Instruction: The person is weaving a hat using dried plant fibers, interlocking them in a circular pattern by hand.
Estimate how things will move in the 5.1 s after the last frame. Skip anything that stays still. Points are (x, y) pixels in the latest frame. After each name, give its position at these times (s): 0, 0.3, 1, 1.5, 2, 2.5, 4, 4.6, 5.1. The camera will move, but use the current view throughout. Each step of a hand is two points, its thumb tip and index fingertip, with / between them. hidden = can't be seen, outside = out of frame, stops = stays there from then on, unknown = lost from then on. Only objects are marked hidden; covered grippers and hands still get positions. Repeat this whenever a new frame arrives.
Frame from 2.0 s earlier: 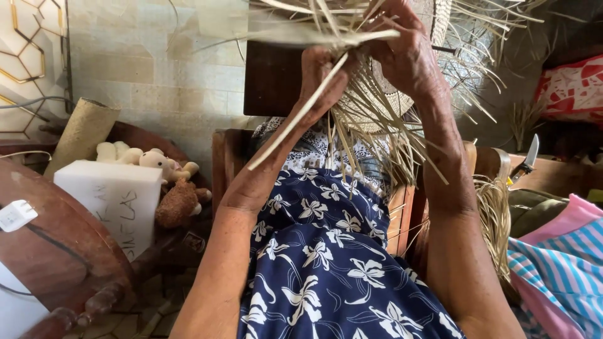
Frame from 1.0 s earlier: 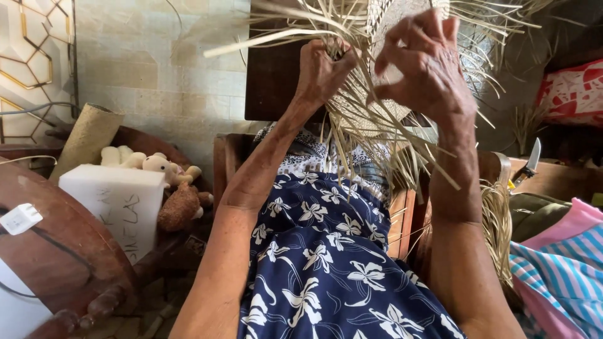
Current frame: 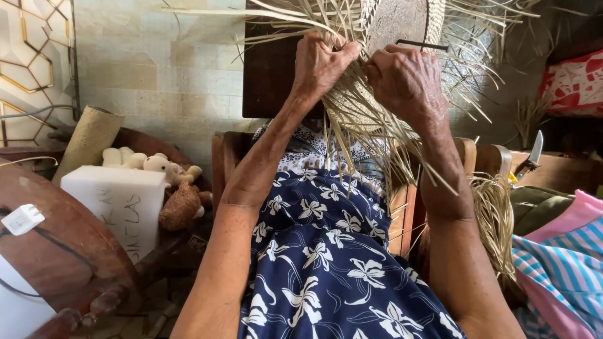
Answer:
left hand: (352, 43)/(337, 40) (349, 39)/(339, 41) (342, 36)/(334, 43) (347, 47)/(340, 59) (346, 42)/(342, 55) (351, 72)/(344, 81) (323, 121)/(322, 119) (321, 92)/(321, 94) (320, 90)/(319, 100)
right hand: (369, 61)/(383, 80) (407, 85)/(410, 102) (465, 186)/(469, 186) (392, 179)/(392, 181) (393, 190)/(392, 190) (481, 43)/(472, 42) (341, 78)/(339, 74) (339, 76)/(346, 78) (387, 9)/outside

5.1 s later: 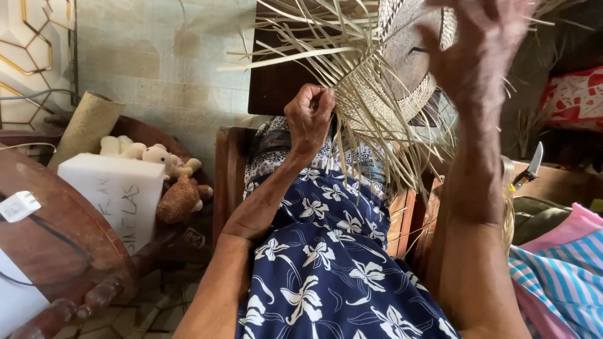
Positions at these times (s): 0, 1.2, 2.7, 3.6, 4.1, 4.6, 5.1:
left hand: (330, 91)/(329, 101) (336, 97)/(332, 97) (339, 82)/(340, 81) (344, 79)/(341, 88) (346, 77)/(348, 77) (350, 75)/(352, 74) (355, 68)/(354, 68)
right hand: (406, 14)/(432, 5) (328, 90)/(330, 85) (346, 67)/(343, 65) (350, 69)/(352, 67) (354, 64)/(352, 68) (346, 53)/(351, 54) (347, 43)/(351, 41)

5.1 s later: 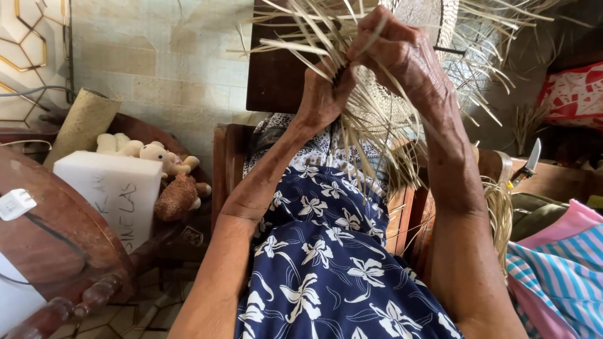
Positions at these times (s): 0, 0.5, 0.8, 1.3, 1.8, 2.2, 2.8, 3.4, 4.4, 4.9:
partly woven straw hat on round wooden form: (402, 53) (399, 51) (399, 53) (400, 54) (398, 54) (399, 51) (401, 53) (385, 47) (376, 44) (382, 49)
left hand: (355, 66)/(354, 66) (351, 68)/(348, 70) (353, 66)/(351, 66) (348, 60)/(324, 58) (350, 64)/(329, 59) (349, 57)/(343, 66) (356, 67)/(349, 68) (331, 37)/(322, 48) (237, 91)/(228, 84) (306, 85)/(303, 84)
right hand: (347, 40)/(351, 39) (355, 57)/(355, 63) (354, 35)/(356, 49) (374, 65)/(376, 74) (391, 91)/(398, 103) (452, 160)/(457, 164) (417, 165)/(411, 168) (534, 142)/(534, 129) (337, 58)/(345, 65) (321, 57)/(334, 64)

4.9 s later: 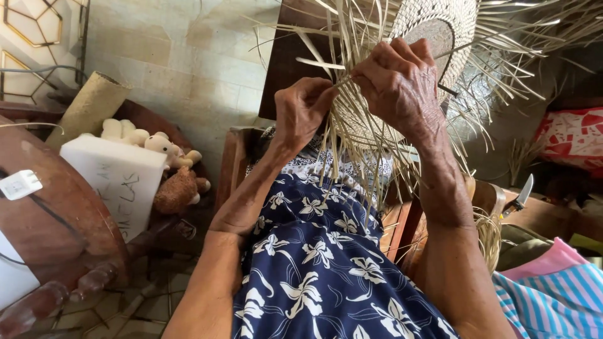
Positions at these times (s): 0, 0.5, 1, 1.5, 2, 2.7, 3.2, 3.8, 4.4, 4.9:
left hand: (333, 90)/(330, 89) (326, 91)/(321, 92) (334, 89)/(333, 92) (334, 85)/(332, 93) (338, 88)/(341, 88) (340, 85)/(343, 85) (342, 84)/(341, 83) (344, 77)/(340, 87) (349, 71)/(345, 77) (352, 77)/(343, 85)
right hand: (351, 66)/(363, 74) (347, 71)/(358, 76) (347, 61)/(357, 61) (345, 85)/(349, 67) (337, 75)/(339, 73) (345, 66)/(345, 71) (346, 79)/(340, 78) (347, 68)/(350, 78) (360, 60)/(363, 61) (353, 95)/(363, 99)

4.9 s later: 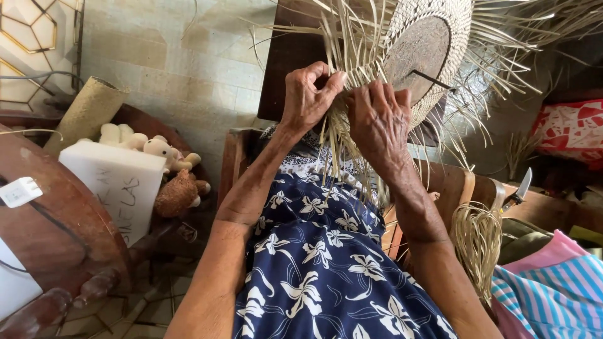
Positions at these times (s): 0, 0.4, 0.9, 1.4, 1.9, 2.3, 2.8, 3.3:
partly woven straw hat on round wooden form: (407, 62) (405, 63) (407, 66) (406, 67) (406, 61) (409, 63) (410, 62) (420, 62)
left hand: (343, 76)/(334, 85) (338, 66)/(324, 84) (339, 64)/(326, 83) (359, 62)/(346, 72) (351, 60)/(355, 57) (372, 62)/(370, 46) (365, 67)/(365, 48) (378, 44)/(402, 55)
right hand: (344, 95)/(354, 98) (385, 144)/(389, 148) (381, 166)/(378, 171) (469, 194)/(470, 188) (343, 113)/(369, 70) (331, 125)/(352, 84) (385, 89)/(386, 66) (379, 73)/(382, 75)

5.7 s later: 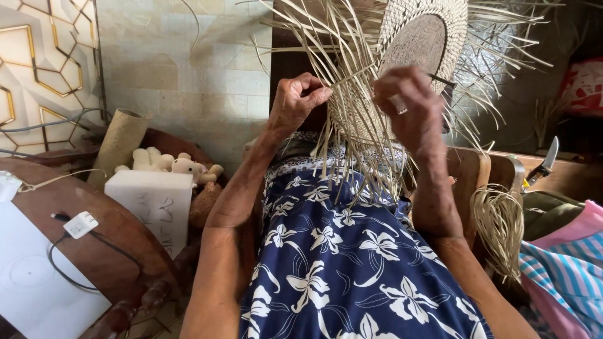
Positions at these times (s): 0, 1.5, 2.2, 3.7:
right hand: (367, 100)/(369, 94) (316, 84)/(322, 82) (330, 103)/(331, 98) (332, 99)/(334, 93)

